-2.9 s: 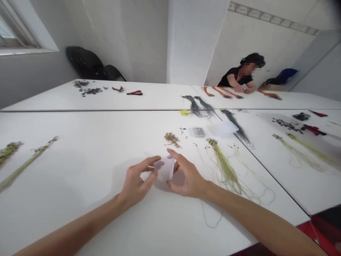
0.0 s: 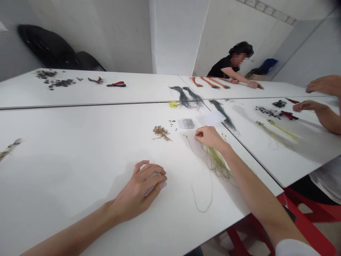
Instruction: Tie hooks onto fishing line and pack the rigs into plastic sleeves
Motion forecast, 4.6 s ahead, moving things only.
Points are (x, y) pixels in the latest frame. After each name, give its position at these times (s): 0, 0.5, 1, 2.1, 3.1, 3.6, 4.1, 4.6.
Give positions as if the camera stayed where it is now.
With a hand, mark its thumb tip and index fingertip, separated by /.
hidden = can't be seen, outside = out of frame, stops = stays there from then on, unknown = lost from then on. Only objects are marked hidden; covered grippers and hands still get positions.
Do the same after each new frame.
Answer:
yellow-green fishing line with black beads: (196, 137) (194, 136) (180, 154) (162, 173) (176, 144) (194, 126) (183, 135) (177, 145)
left hand: (159, 183)/(167, 185) (160, 183)/(167, 186) (160, 179)/(165, 172) (155, 173)/(156, 178) (164, 187)/(168, 192) (158, 144)/(159, 147) (160, 138)/(155, 143) (163, 143)/(168, 141)
right hand: (198, 137)/(196, 139) (195, 136)/(194, 138) (182, 149)/(182, 153) (165, 174)/(164, 174) (180, 141)/(182, 144) (196, 124)/(196, 125) (186, 135)/(185, 136) (180, 146)/(178, 148)

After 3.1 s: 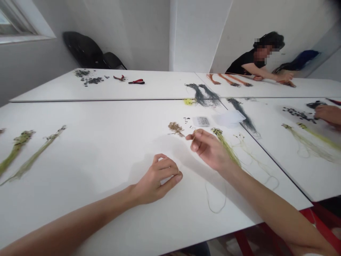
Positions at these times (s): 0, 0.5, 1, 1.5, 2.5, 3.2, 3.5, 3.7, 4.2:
yellow-green fishing line with black beads: (192, 138) (211, 121) (200, 130) (193, 139) (179, 156) stops
small gold fishing hook: hidden hidden hidden (185, 134) (175, 151) (179, 154) (177, 154) stops
left hand: (178, 176)/(181, 182) (173, 137)/(174, 140) (174, 132)/(170, 136) (179, 136)/(184, 134) (173, 148)/(175, 147) (179, 164)/(185, 160) (175, 157)/(181, 154) (176, 157)/(182, 156) (173, 155)/(178, 155)
right hand: (196, 135)/(197, 138) (213, 119)/(213, 121) (203, 130)/(201, 131) (196, 140)/(194, 142) (180, 159)/(181, 160) (183, 153)/(183, 155) (181, 162)/(178, 163) (182, 160)/(179, 162) (180, 161)/(181, 158)

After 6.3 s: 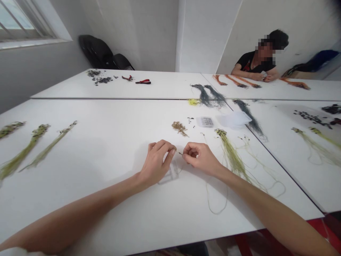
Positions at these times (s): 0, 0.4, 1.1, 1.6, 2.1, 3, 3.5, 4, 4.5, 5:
small gold fishing hook: (176, 149) (176, 150) (180, 153) (181, 156) (182, 158) (182, 157) (177, 150) (178, 149) (180, 155) (182, 156)
left hand: (173, 151)/(175, 153) (172, 151)/(174, 155) (177, 155)/(181, 157) (179, 159)/(183, 159) (179, 158)/(182, 164) (178, 158)/(180, 163) (173, 151)/(174, 157) (174, 151)/(174, 157) (177, 156)/(179, 161) (180, 157)/(181, 163)

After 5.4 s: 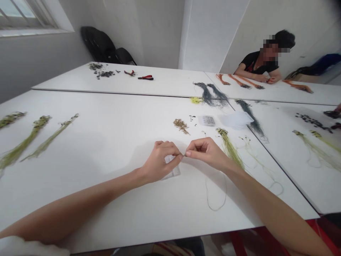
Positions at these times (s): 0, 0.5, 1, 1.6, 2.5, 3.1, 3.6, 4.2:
yellow-green fishing line with black beads: (185, 156) (187, 152) (181, 152) (185, 147) (185, 159) (185, 162) (186, 166) (183, 168)
small gold fishing hook: (183, 156) (183, 152) (180, 151) (181, 148) (183, 158) (184, 161) (185, 165) (182, 167)
left hand: (181, 156)/(181, 162) (180, 153)/(181, 163) (181, 154)/(184, 160) (179, 146)/(183, 152) (180, 157)/(184, 162) (183, 162)/(187, 163) (183, 168)/(183, 172) (181, 163)/(179, 174)
right hand: (187, 154)/(189, 158) (190, 157)/(190, 160) (186, 156)/(181, 154) (191, 147)/(189, 149) (188, 162)/(188, 165) (189, 167)/(188, 167) (190, 169)/(188, 170) (188, 173)/(186, 175)

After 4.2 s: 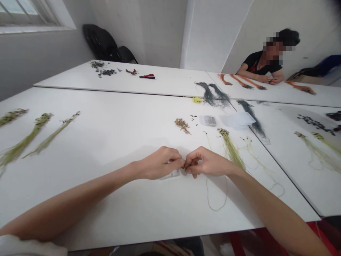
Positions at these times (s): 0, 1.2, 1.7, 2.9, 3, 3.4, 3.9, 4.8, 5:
yellow-green fishing line with black beads: (184, 167) (186, 152) (186, 153) (187, 152) (186, 152) (185, 153) stops
small gold fishing hook: (183, 166) (185, 150) (185, 151) (186, 149) (186, 150) (185, 149) (183, 147) stops
left hand: (182, 162)/(180, 174) (185, 150)/(184, 154) (185, 153)/(187, 154) (185, 151)/(186, 155) (185, 151)/(187, 155) (184, 151)/(186, 155) (183, 148)/(186, 154) stops
right hand: (188, 173)/(186, 175) (188, 155)/(187, 155) (187, 156)/(187, 158) (188, 153)/(192, 156) (187, 153)/(192, 156) (187, 156)/(191, 158) (185, 157)/(187, 157) (186, 155)/(185, 157) (186, 154)/(186, 157)

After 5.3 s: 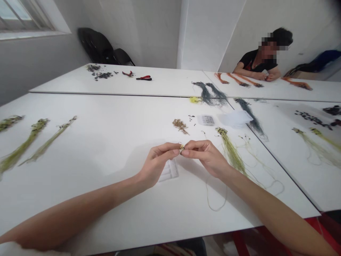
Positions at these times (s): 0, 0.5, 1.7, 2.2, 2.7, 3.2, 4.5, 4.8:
yellow-green fishing line with black beads: (181, 151) (183, 152) (184, 152) (184, 152) (188, 148) (183, 150) stops
small gold fishing hook: (182, 147) (184, 143) (184, 143) (184, 143) (190, 136) (183, 144) (186, 140) (185, 140)
left hand: (179, 151)/(182, 150) (184, 156)/(190, 157) (185, 157)/(189, 163) (184, 156)/(188, 162) (187, 159)/(187, 166) (182, 147)/(181, 153) (186, 155)/(189, 157) (187, 159)/(190, 161)
right hand: (184, 154)/(185, 155) (184, 150)/(184, 153) (184, 150)/(185, 155) (185, 149)/(184, 154) (191, 141)/(191, 143) (186, 151)/(186, 153) (186, 147)/(186, 148) (185, 148)/(186, 150)

